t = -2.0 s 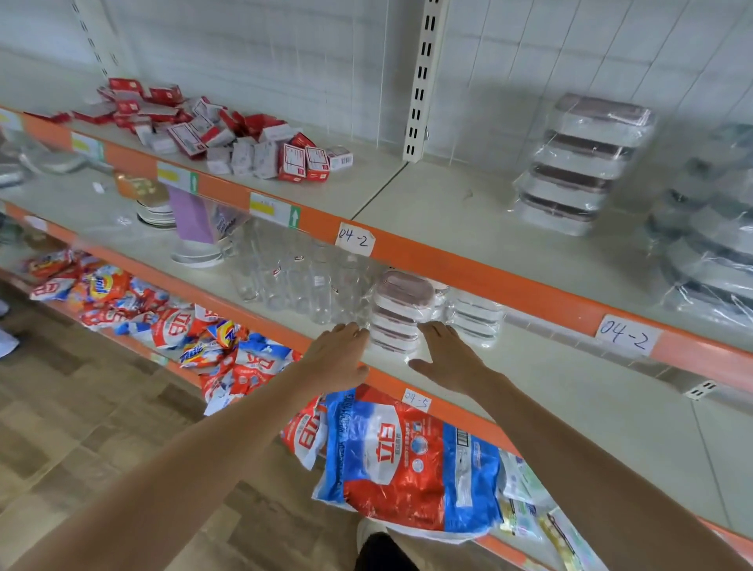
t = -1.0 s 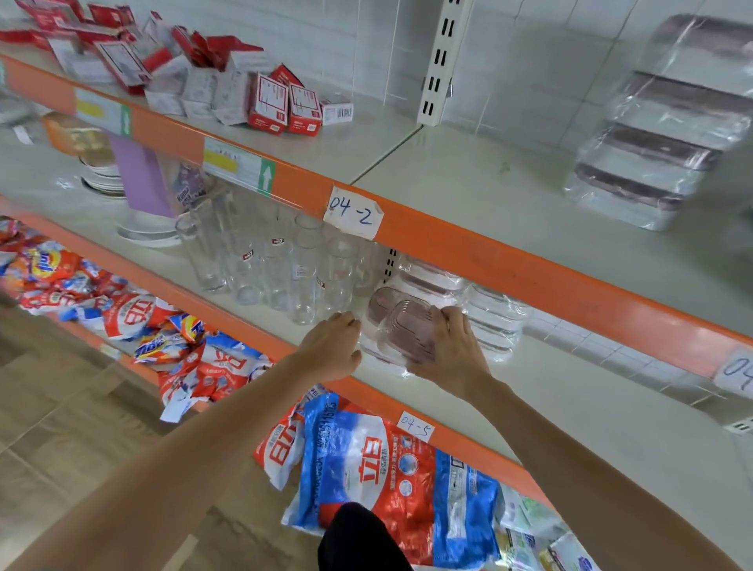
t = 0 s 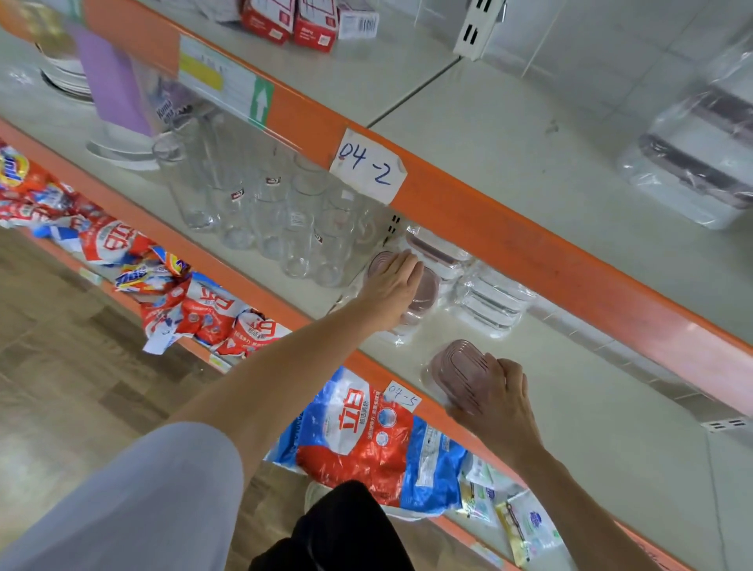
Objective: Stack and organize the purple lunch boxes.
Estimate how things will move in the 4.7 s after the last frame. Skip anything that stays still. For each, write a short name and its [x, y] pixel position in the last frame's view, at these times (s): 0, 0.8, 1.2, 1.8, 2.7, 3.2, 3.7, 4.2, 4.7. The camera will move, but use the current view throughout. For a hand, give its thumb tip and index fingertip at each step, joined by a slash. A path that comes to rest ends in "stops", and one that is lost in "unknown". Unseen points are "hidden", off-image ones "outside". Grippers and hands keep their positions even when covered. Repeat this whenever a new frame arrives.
purple-lidded lunch box: [460, 377] [455, 468] [546, 434] [702, 274] [717, 268] stops
purple-lidded lunch box: [406, 286] [360, 380] [405, 354] [571, 203] outside outside [752, 202] stops
left hand: [383, 317]/[407, 267] [350, 409]/[382, 319] [387, 397]/[418, 245] [551, 267]/[529, 126] [735, 268]/outside [716, 250]/outside [627, 208]/[612, 176] [349, 399]/[353, 346] [350, 359]/[345, 324]
right hand: [445, 411]/[484, 358] [436, 517]/[490, 421] [506, 503]/[599, 378] [689, 320]/[738, 243] outside outside [699, 253]/[712, 163] [438, 459]/[448, 378] [393, 364]/[419, 313]

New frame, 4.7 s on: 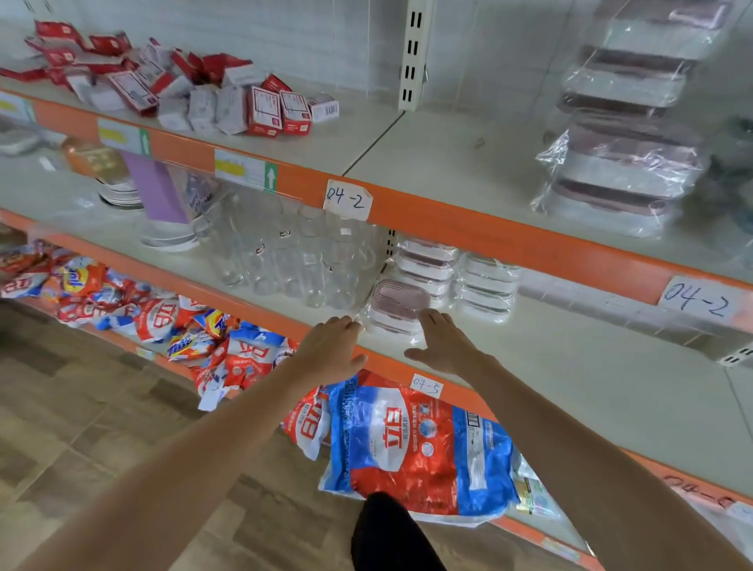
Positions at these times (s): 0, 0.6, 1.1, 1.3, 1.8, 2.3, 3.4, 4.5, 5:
purple-lidded lunch box: [398, 301] [413, 315] [467, 367] [470, 373] [453, 378] [560, 255] [649, 115] stops
purple-lidded lunch box: [392, 327] [392, 327] [407, 328] [411, 334] [373, 343] [420, 219] [670, 61] [636, 73] [652, 66]
left hand: [369, 348]/[360, 325] [376, 333]/[372, 310] [401, 351]/[404, 300] [402, 360]/[406, 313] [363, 381]/[370, 307] [418, 276]/[410, 164] [705, 61]/outside [604, 105]/[573, 54] [526, 181]/[518, 158]
right hand: [405, 349]/[418, 306] [413, 337]/[429, 301] [467, 396]/[490, 360] [468, 403]/[495, 366] [466, 411]/[478, 350] [581, 322]/[598, 213] [727, 53]/outside [706, 72]/outside [574, 231]/[552, 173]

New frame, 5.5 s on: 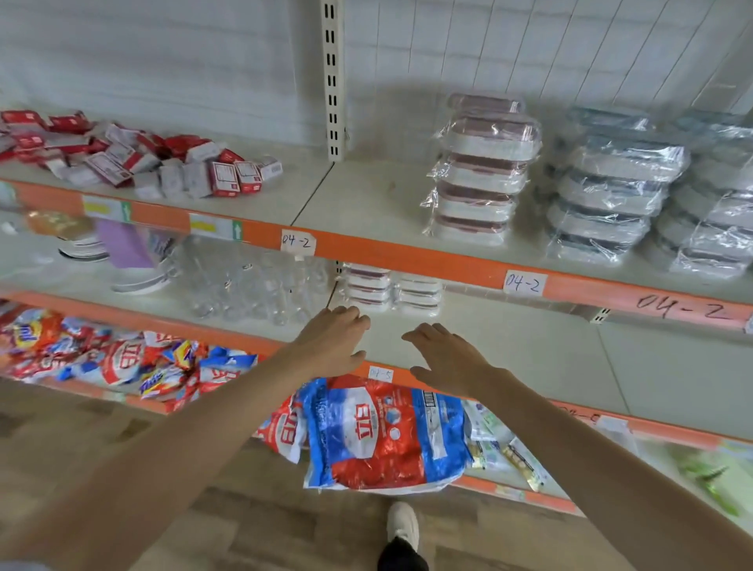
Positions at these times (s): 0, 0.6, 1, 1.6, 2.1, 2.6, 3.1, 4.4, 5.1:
green-lidded lunch box: hidden [419, 269] [418, 272] [434, 276] [469, 326] [431, 341] [315, 349] [369, 171] [373, 182]
green-lidded lunch box: [418, 286] [418, 286] [418, 286] [418, 286] [428, 280] [398, 335] [257, 343] [331, 136] [371, 161]
left hand: [370, 345]/[371, 316] [400, 333]/[395, 310] [395, 306]/[397, 291] [407, 284]/[408, 273] [426, 293]/[428, 261] [396, 351]/[394, 312] [257, 373]/[245, 312] [325, 158]/[321, 113] [353, 169]/[367, 127]
right hand: [408, 363]/[399, 327] [420, 333]/[430, 303] [418, 287]/[440, 256] [431, 286]/[454, 253] [464, 341]/[489, 319] [428, 363]/[447, 330] [324, 374]/[328, 320] [374, 185]/[383, 157] [384, 154]/[383, 144]

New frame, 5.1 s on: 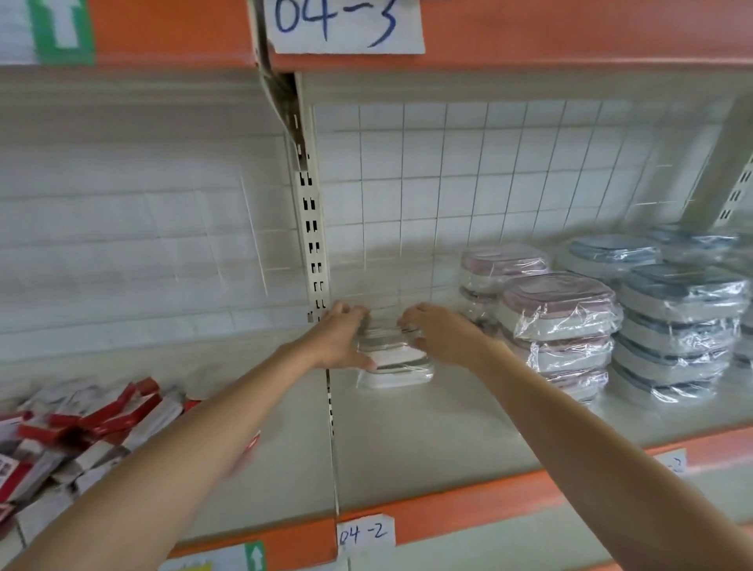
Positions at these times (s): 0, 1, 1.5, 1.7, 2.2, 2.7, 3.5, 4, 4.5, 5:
green-lidded lunch box: [449, 449] [449, 449] [449, 449] [449, 449] [449, 449] [449, 449] [458, 483] [502, 542] [567, 558] [571, 555]
green-lidded lunch box: [462, 480] [462, 480] [462, 480] [462, 480] [462, 480] [462, 480] [466, 514] [481, 556] [496, 547] [500, 561]
left hand: [377, 367]/[371, 307] [377, 360]/[364, 325] [338, 518]/[313, 494] [390, 537]/[369, 520] outside outside/[446, 538] [455, 557]/[436, 540] outside/[463, 554] outside/[487, 514] outside/[487, 527]
right hand: [411, 338]/[400, 324] [418, 350]/[403, 319] [400, 465]/[371, 432] [446, 512]/[421, 480] outside [499, 539]/[486, 483] [470, 519]/[459, 470] outside/[507, 519] outside/[572, 524] outside/[573, 521]

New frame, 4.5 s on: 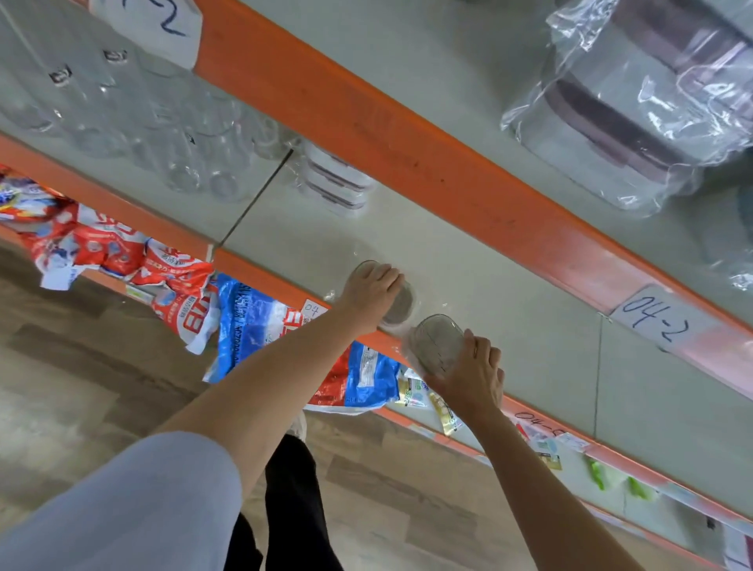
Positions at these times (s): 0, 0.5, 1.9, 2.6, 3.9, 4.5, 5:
green-lidded lunch box: [438, 345] [443, 345] outside outside outside stops
green-lidded lunch box: [386, 295] [379, 304] outside outside outside outside outside
left hand: [377, 315]/[400, 269] [367, 316]/[390, 274] outside outside outside outside [39, 227]/[47, 172]
right hand: [422, 365]/[467, 329] [428, 369]/[470, 327] outside outside outside outside [156, 269]/[170, 204]

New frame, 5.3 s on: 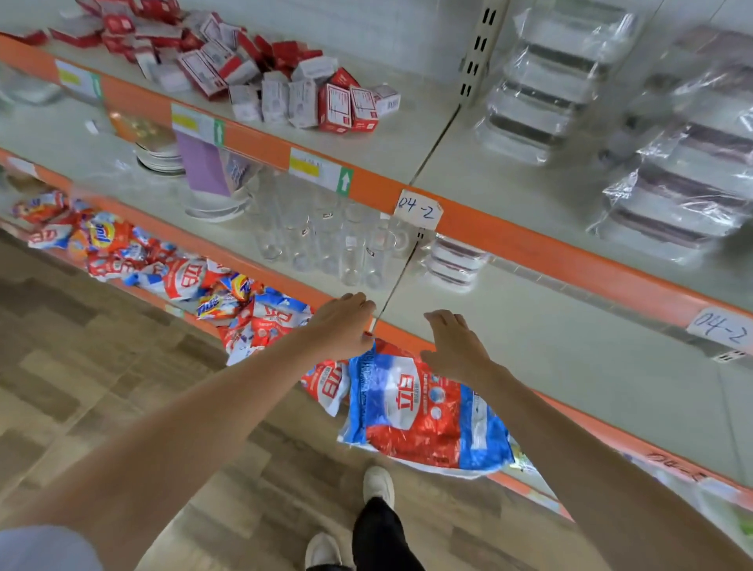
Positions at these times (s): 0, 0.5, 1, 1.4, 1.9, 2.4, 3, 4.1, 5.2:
small purple-lidded lunch box: hidden [464, 235] [466, 231] [492, 257] [520, 314] [475, 328] [348, 283] [495, 174] [501, 185]
small purple-lidded lunch box: hidden [458, 257] [458, 257] [468, 264] [473, 286] [423, 310] [243, 235] [429, 85] [524, 134]
left hand: [373, 330]/[371, 305] [426, 296]/[422, 265] [443, 257]/[436, 232] [467, 273]/[464, 217] [461, 303]/[479, 260] [418, 338]/[412, 289] [251, 283]/[219, 208] [427, 140]/[403, 52] [461, 172]/[454, 127]
right hand: [423, 348]/[426, 308] [443, 302]/[467, 270] [461, 241]/[497, 208] [484, 268]/[517, 249] [503, 327]/[535, 321] [458, 345]/[493, 337] [337, 313]/[377, 274] [495, 203]/[523, 150] [545, 161]/[547, 128]

